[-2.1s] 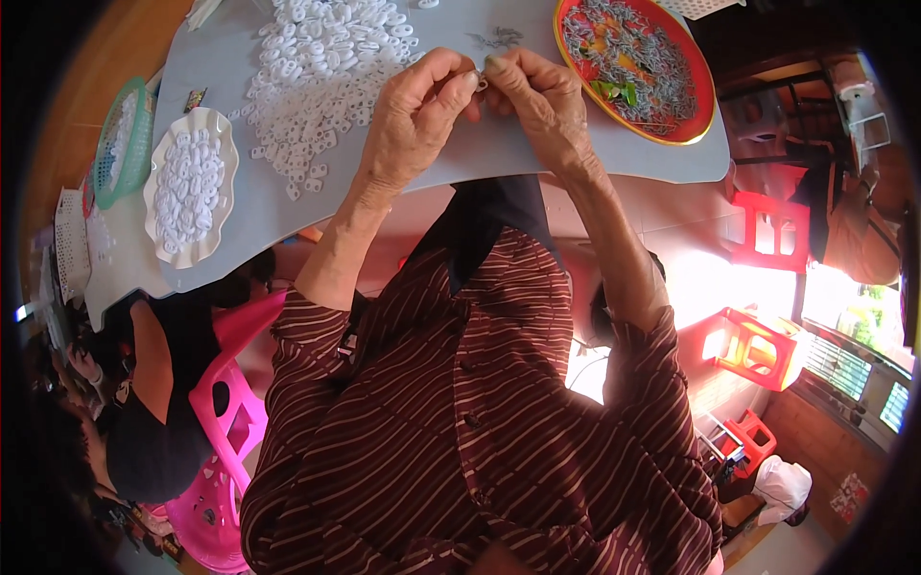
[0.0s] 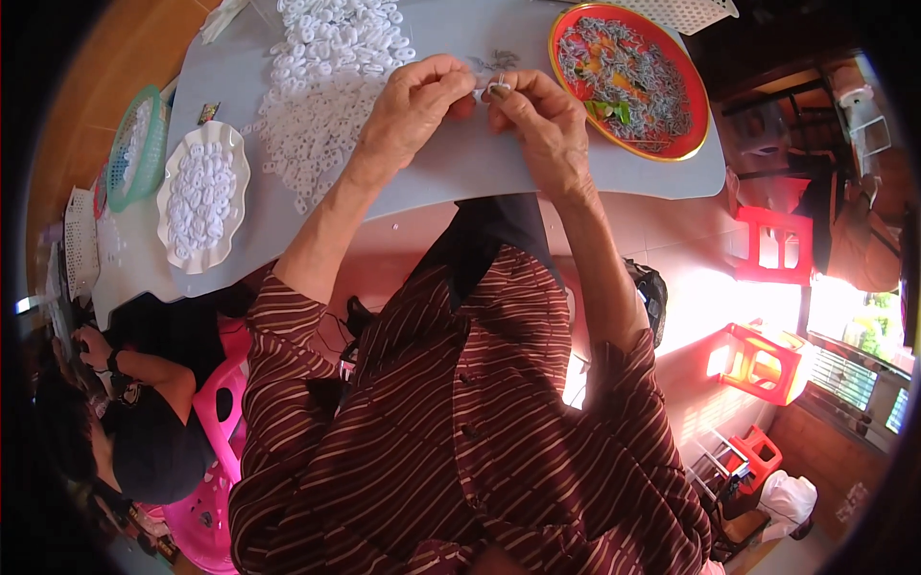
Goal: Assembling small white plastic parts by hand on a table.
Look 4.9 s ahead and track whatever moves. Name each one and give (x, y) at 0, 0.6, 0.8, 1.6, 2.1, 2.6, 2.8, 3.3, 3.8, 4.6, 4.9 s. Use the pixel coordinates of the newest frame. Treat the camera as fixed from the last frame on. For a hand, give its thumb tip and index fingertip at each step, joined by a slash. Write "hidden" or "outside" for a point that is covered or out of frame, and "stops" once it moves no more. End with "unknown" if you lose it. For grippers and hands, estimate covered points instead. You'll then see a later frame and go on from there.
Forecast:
flat white plastic plate with holes: (497, 89) (489, 94) (488, 95) (484, 98) (483, 98) (483, 99) (482, 98) (483, 92) (482, 102) (482, 110) (489, 99)
white oval plastic housing: (479, 93) (485, 76) (483, 71) (482, 76) (481, 76) (481, 76) (480, 81) (483, 81) (484, 94) (483, 108) (490, 97)
right hand: (501, 93)/(494, 90) (488, 96)/(485, 107) (484, 101)/(484, 109) (483, 106)/(483, 112) (479, 107)/(480, 112) (480, 108)/(481, 113) (481, 108)/(483, 113) (483, 100)/(486, 105) (468, 116)/(484, 86) (470, 123)/(489, 108) (479, 108)/(489, 98)

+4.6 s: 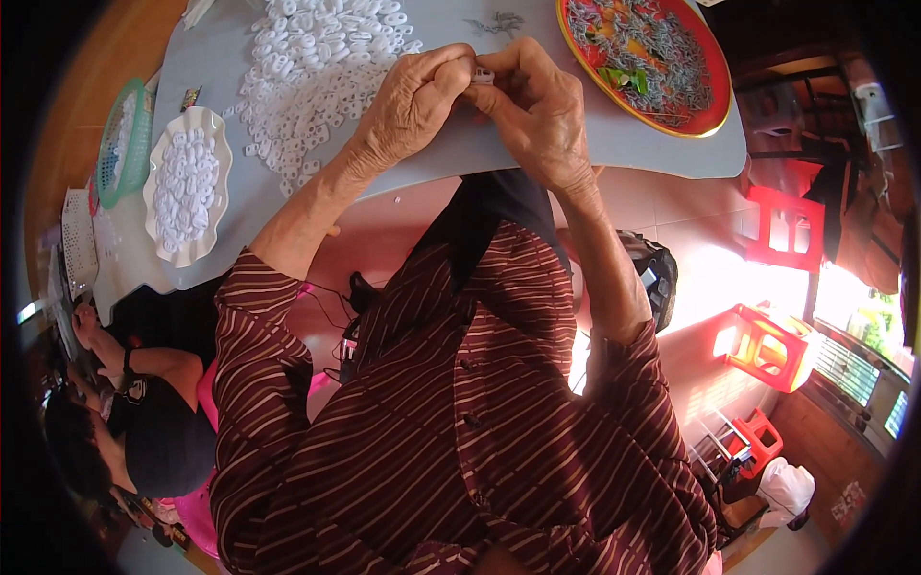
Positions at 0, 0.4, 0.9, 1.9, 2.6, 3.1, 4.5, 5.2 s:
flat white plastic plate with holes: hidden hidden hidden (409, 16) (430, 22) (449, 33) (440, 33) (452, 38)
left hand: (468, 57)/(463, 71) (478, 51)/(475, 65) (365, 5)/(385, 43) (398, 13)/(408, 16) (410, 14)/(436, 32) (438, 27)/(448, 38) (421, 29)/(438, 39) (438, 32)/(454, 42)
right hand: (469, 90)/(490, 74) (479, 73)/(490, 62) unknown

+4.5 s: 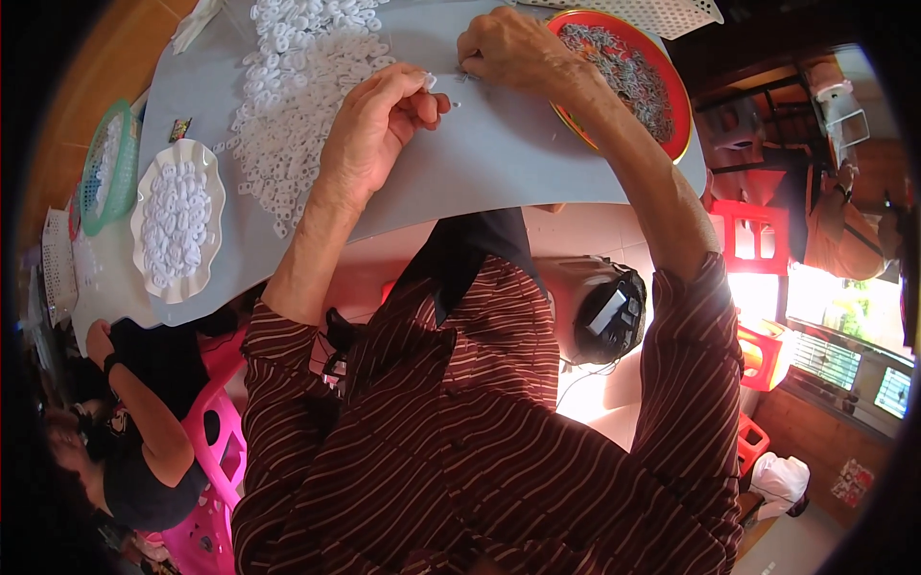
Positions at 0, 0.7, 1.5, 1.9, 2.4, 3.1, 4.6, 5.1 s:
flat white plastic plate with holes: (429, 81) (440, 86) (445, 90) (433, 81) (469, 102) (473, 103) (480, 106) (466, 98)
left hand: (412, 76)/(427, 86) (428, 80)/(441, 90) (434, 83)/(443, 94) (423, 77)/(437, 85) (461, 99)/(461, 109) (468, 102)/(466, 108) (467, 115)/(475, 109) (459, 109)/(464, 105)
right hand: (468, 61)/(468, 55) (483, 62)/(474, 49) (463, 18)/(460, 17) (464, 27)/(459, 27) (490, 90)/(481, 85) (489, 92)/(488, 75) (490, 94)/(482, 106) (479, 102)/(474, 106)

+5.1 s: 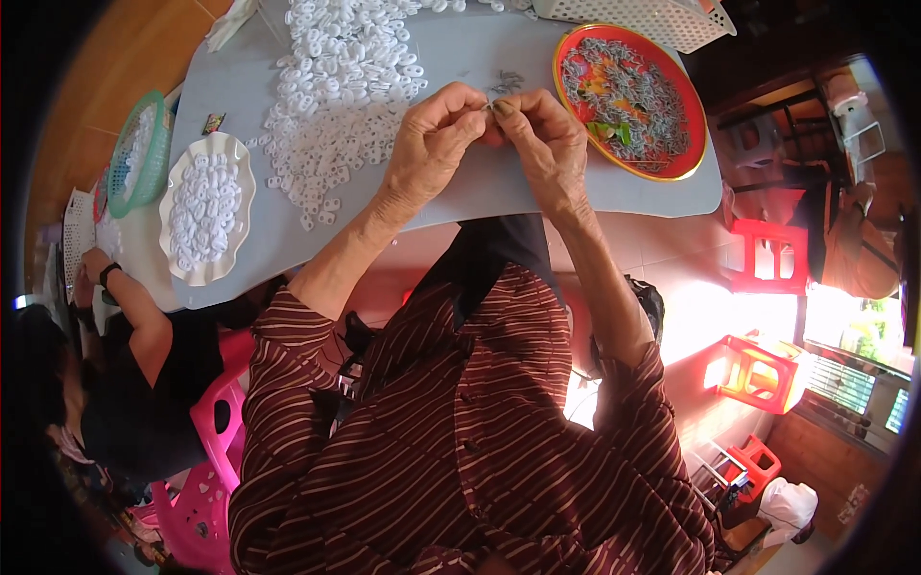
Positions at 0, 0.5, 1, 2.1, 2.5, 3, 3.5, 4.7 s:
flat white plastic plate with holes: (491, 106) (502, 112) (501, 108) (511, 101) (512, 102) (520, 98) (508, 107) (513, 101)
white oval plastic housing: hidden hidden hidden (507, 73) (508, 81) (522, 88) (510, 99) (514, 94)
left hand: (484, 117)/(489, 113) (389, 23)/(405, 14) (403, 24)/(405, 19) (498, 69)/(506, 65) (498, 77)/(510, 68) (512, 81)/(509, 81) (502, 87)/(491, 95) (506, 90)/(495, 94)
right hand: (502, 110)/(498, 114) (512, 110)/(508, 113) (503, 115)/(502, 118) (520, 103)/(514, 96) (520, 102)/(526, 85) (526, 101)/(529, 79) (498, 115)/(510, 87) (511, 110)/(521, 86)

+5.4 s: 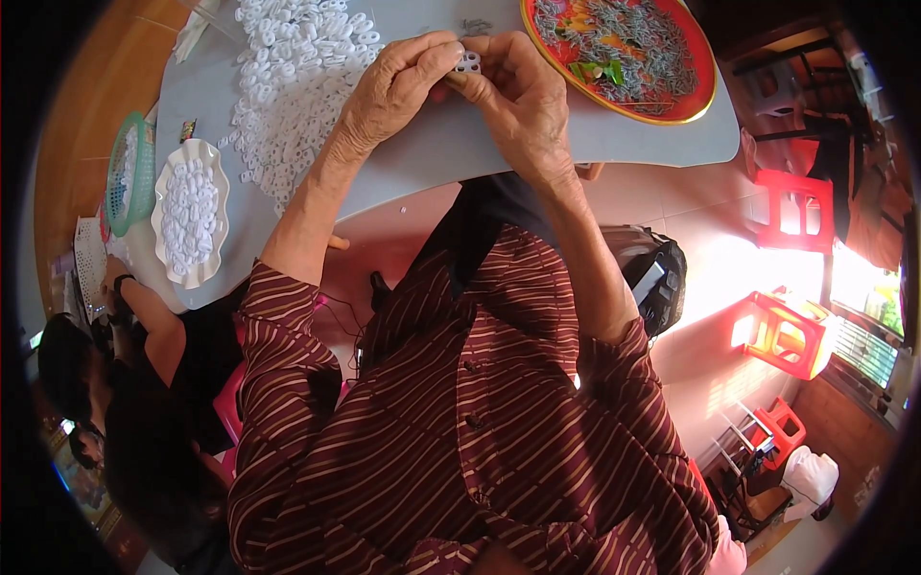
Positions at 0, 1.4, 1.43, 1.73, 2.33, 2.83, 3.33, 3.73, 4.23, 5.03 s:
flat white plastic plate with holes: hidden hidden hidden hidden (391, 28) (428, 49) (443, 63) (433, 88) hidden hidden
left hand: (456, 50)/(462, 55) (459, 62)/(464, 75) (468, 68)/(472, 81) (459, 80)/(467, 96) (422, 69)/(448, 86) (405, 48)/(427, 63) (428, 68)/(435, 74) (430, 94)/(433, 101) (420, 98)/(415, 93) (373, 46)/(362, 42)
right hand: (453, 74)/(468, 54) outside outside outside (402, 28)/(394, 21) (445, 50)/(428, 35) (454, 68)/(446, 66) (442, 23)/(436, 17) (428, 18)/(433, 18) (433, 107)/(439, 97)

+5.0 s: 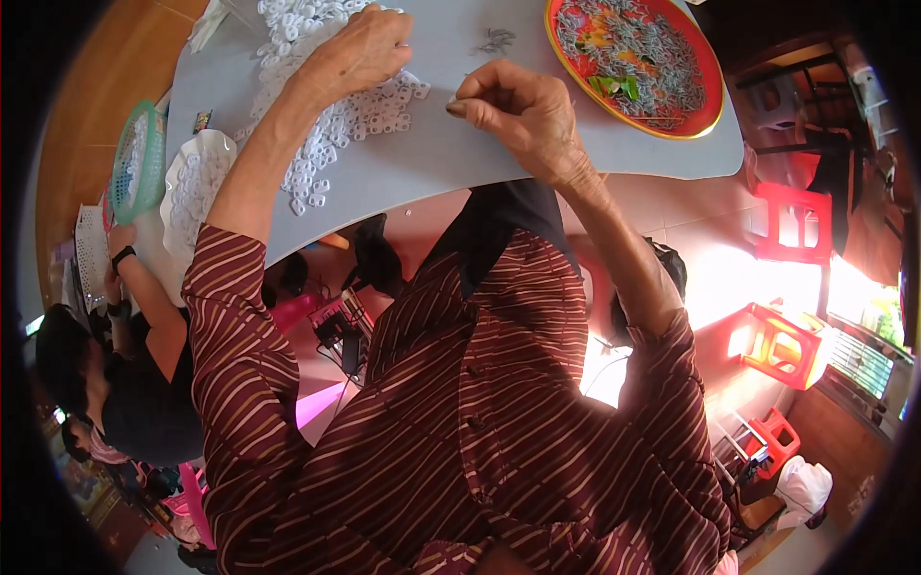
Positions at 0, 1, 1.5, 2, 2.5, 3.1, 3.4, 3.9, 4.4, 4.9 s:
flat white plastic plate with holes: hidden (480, 78) (480, 83) (473, 87) (481, 92) (477, 94) (484, 89) (462, 91) (461, 68) (480, 69)
small metal spring: (452, 101) (493, 65) (482, 76) (474, 83) (477, 85) (475, 87) (481, 81) (497, 59) (496, 58) (491, 65)
left hand: (396, 46)/(386, 41) (474, 81)/(478, 84) (475, 85)/(473, 90) (476, 97)/(468, 98) (476, 97)/(470, 100) (468, 97)/(467, 100) (478, 95)/(475, 94) (444, 77)/(447, 59) (456, 76)/(461, 69) (458, 63)/(470, 60)
right hand: (458, 110)/(464, 101) (502, 69)/(505, 45) (496, 72)/(498, 50) (484, 83)/(484, 90) (482, 79)/(487, 92) (488, 78)/(484, 86) (488, 77)/(487, 88) (506, 64)/(498, 67) (506, 63)/(494, 62) (498, 69)/(489, 56)

